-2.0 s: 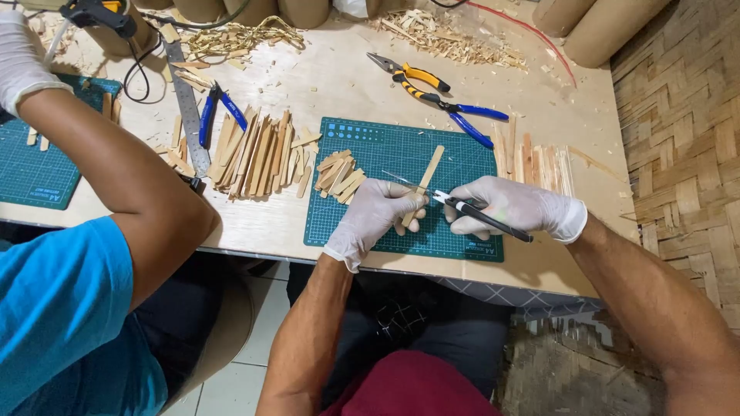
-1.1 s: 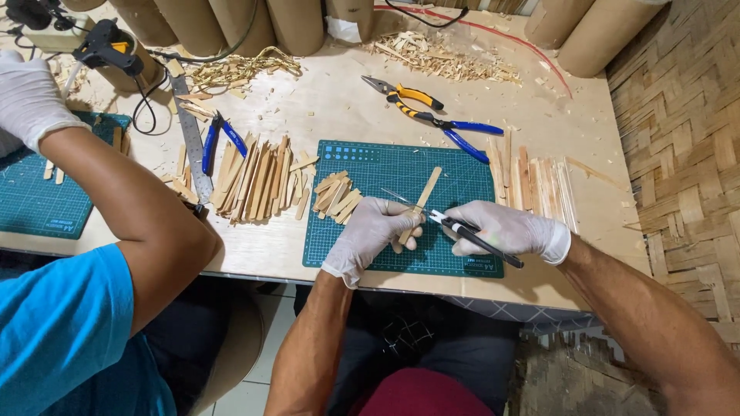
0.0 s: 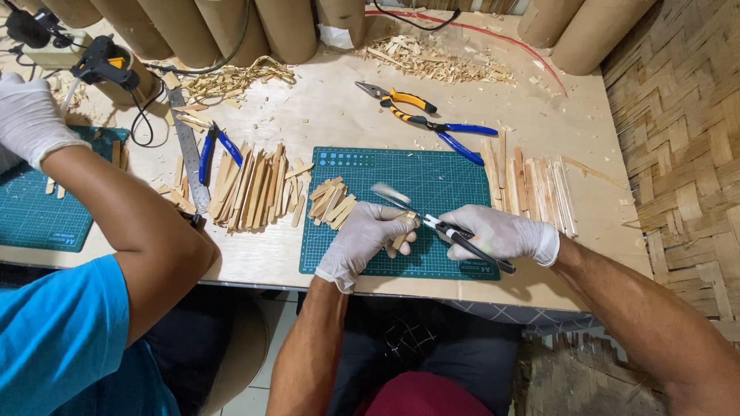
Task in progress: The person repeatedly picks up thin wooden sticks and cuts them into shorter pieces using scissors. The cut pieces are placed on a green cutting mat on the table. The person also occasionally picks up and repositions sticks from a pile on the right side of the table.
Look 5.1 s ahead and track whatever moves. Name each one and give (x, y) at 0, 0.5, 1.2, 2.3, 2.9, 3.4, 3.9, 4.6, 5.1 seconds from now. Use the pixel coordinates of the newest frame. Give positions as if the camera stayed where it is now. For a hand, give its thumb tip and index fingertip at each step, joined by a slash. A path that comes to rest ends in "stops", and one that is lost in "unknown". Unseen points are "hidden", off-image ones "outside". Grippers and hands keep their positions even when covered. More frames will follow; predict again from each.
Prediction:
black and white scissors: (441, 226) (443, 192) (423, 177) stops
flat wooden stick: (407, 225) (410, 230) (378, 230) (405, 214) (401, 210) (406, 212) (404, 214) stops
short pale wooden stick piece: hidden (371, 183) (369, 188) (416, 208) (409, 203) hidden hidden hidden hidden
left hand: (414, 225)/(416, 219) (415, 232)/(416, 223) (385, 237)/(381, 222) (420, 223)/(409, 218) (417, 214)/(406, 209) (420, 217)/(409, 214) (421, 214)/(405, 213) (409, 221)/(406, 215) (417, 224)/(405, 221)
right hand: (450, 256)/(461, 247) (450, 227)/(460, 192) (385, 178)/(377, 176) (417, 201)/(411, 198) (415, 199)/(403, 203) (417, 202)/(405, 205) (411, 214)/(404, 205) (411, 227)/(401, 192) (413, 225)/(400, 195)

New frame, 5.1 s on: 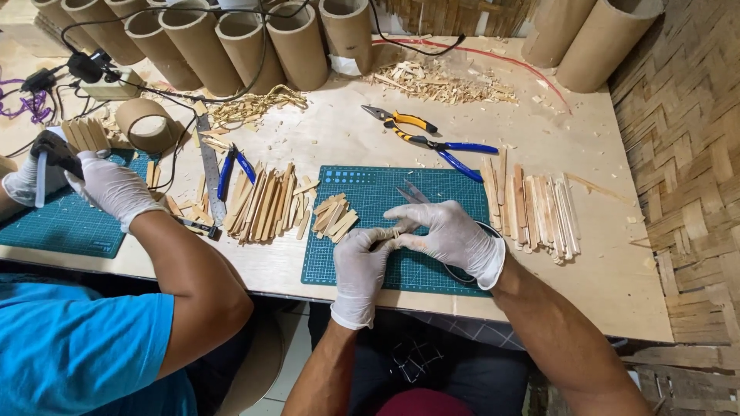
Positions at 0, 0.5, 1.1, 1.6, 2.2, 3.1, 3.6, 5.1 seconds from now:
left hand: (407, 242)/(395, 239) (405, 241)/(393, 234) (404, 243)/(396, 236) (404, 243)/(394, 235) (402, 243)/(395, 233) (400, 241)/(394, 230) (401, 240)/(393, 229) (387, 231)/(385, 226)
right hand: (399, 243)/(386, 214) (396, 242)/(382, 208) (402, 231)/(394, 201) (397, 230)/(388, 215) (395, 227)/(387, 228) (395, 222)/(382, 225) (391, 227)/(390, 228) (392, 229)/(386, 219)

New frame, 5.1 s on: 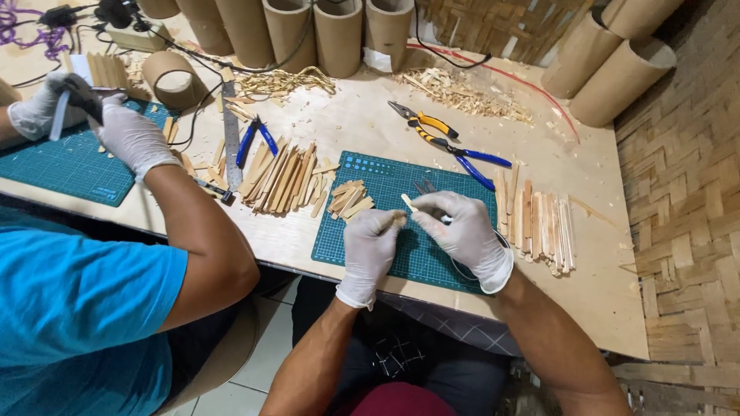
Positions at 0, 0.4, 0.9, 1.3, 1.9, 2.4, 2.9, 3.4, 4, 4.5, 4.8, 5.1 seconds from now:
black and white scissors: (439, 208) (439, 208) (439, 208) (455, 227) (454, 219) (468, 228) (460, 232) (461, 238) (460, 241) stops
flat wooden stick: (399, 218) (404, 225) (410, 227) (418, 229) (417, 227) (415, 227) (415, 227) (416, 235) stops
left hand: (406, 219)/(406, 214) (412, 222)/(411, 222) (424, 235)/(419, 226) (419, 233)/(424, 230) (415, 229)/(421, 224) (415, 230)/(420, 223) (417, 232)/(422, 226) (422, 236)/(424, 234) (424, 237)/(425, 236) (426, 239)/(427, 240) (427, 237)/(427, 244) (427, 238)/(427, 248)
right hand: (414, 216)/(410, 206) (406, 220)/(403, 216) (416, 223)/(414, 217) (463, 240)/(465, 222) (471, 248)/(467, 223) (495, 278)/(454, 223) (462, 282)/(453, 227) (465, 277)/(457, 232) (467, 279)/(454, 235) (464, 277)/(454, 232) (458, 277)/(452, 236) (466, 273)/(456, 237)

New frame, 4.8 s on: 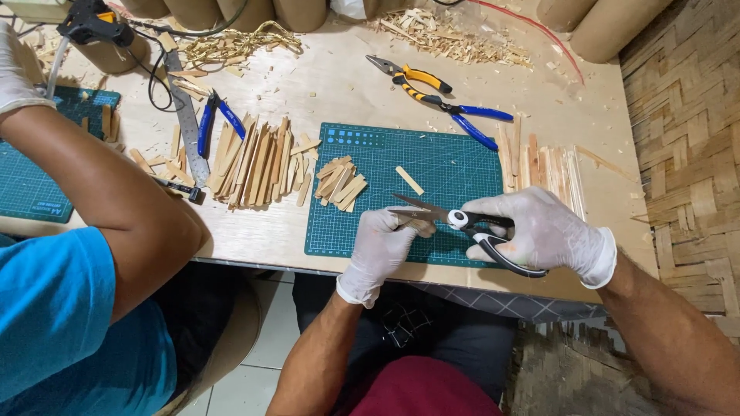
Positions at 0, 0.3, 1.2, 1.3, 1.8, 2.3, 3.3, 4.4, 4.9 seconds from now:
black and white scissors: (466, 222) (466, 222) (462, 222) (461, 223) (460, 222) (459, 178) (455, 192) stops
left hand: (433, 217)/(433, 225) (433, 218)/(433, 229) (432, 221)/(432, 231) (432, 221)/(432, 232) (431, 227)/(433, 231) (424, 216)/(428, 209) (414, 211)/(422, 202) (372, 189)/(345, 150) (369, 187)/(356, 164)
right hand: (469, 258)/(459, 212) (477, 252)/(463, 212) (474, 252)/(461, 214) (473, 252)/(462, 216) (475, 246)/(463, 214) (465, 207)/(474, 171) (414, 230)/(408, 190) (468, 179)/(498, 128) (469, 177)/(503, 124)

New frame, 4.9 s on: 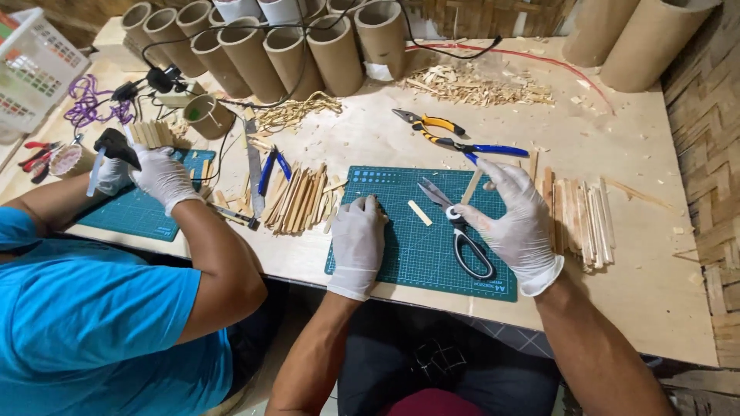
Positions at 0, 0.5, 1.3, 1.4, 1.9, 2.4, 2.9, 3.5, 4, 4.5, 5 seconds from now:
short pale wooden stick piece: (420, 213) (423, 213) (427, 215) (433, 216) (430, 202) (430, 210) (434, 206) (429, 217) (426, 213) hidden hidden
short tan wooden stick piece: (472, 187) (470, 188) (441, 217) (441, 224) hidden hidden hidden hidden hidden hidden hidden
flat wooden stick: hidden hidden hidden hidden hidden (606, 208) (580, 189) (434, 205) (427, 206) (425, 203) (423, 200)
left hand: (387, 217)/(373, 197) (447, 240)/(437, 212) (433, 222)/(433, 206) (443, 221)/(444, 214) (438, 205)/(438, 209) (431, 212)/(435, 200) (436, 211)/(436, 204) (439, 221)/(427, 211) (434, 216)/(424, 211) (436, 217)/(422, 198) (433, 217)/(423, 211)
right hand: (453, 205)/(476, 156) (451, 207)/(471, 159) (430, 240)/(435, 189) (431, 239)/(431, 194) (576, 187)/(569, 171) (599, 184)/(607, 185) (593, 163)/(603, 139) (432, 185)/(430, 173) (426, 192)/(421, 183) (427, 195)/(422, 184) (422, 215)/(427, 203)

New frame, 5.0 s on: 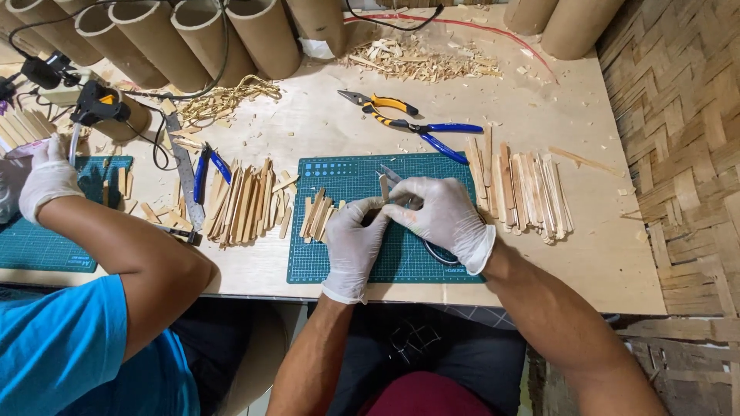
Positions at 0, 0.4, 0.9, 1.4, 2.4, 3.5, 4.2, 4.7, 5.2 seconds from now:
black and white scissors: (410, 202) (410, 202) (410, 202) (410, 202) (410, 202) (410, 202) (410, 202) (425, 210) (430, 204)
flat wooden stick: (385, 193) (387, 196) (388, 197) (387, 201) (402, 203) (386, 198) (393, 206) (381, 213) (370, 205)
left hand: (397, 209)/(386, 204) (392, 210)/(385, 209) (390, 213)/(386, 212) (395, 214)/(388, 210) (400, 230)/(405, 220) (394, 212)/(387, 206) (402, 240)/(400, 237) (384, 234)/(392, 231) (372, 226)/(384, 223)
right hand: (387, 209)/(390, 196) (387, 210)/(391, 202) (388, 207)/(392, 203) (386, 212)/(385, 199) (395, 219)/(396, 215) (390, 219)/(388, 196) (391, 228)/(390, 221) (427, 229)/(432, 206) (444, 232)/(442, 201)

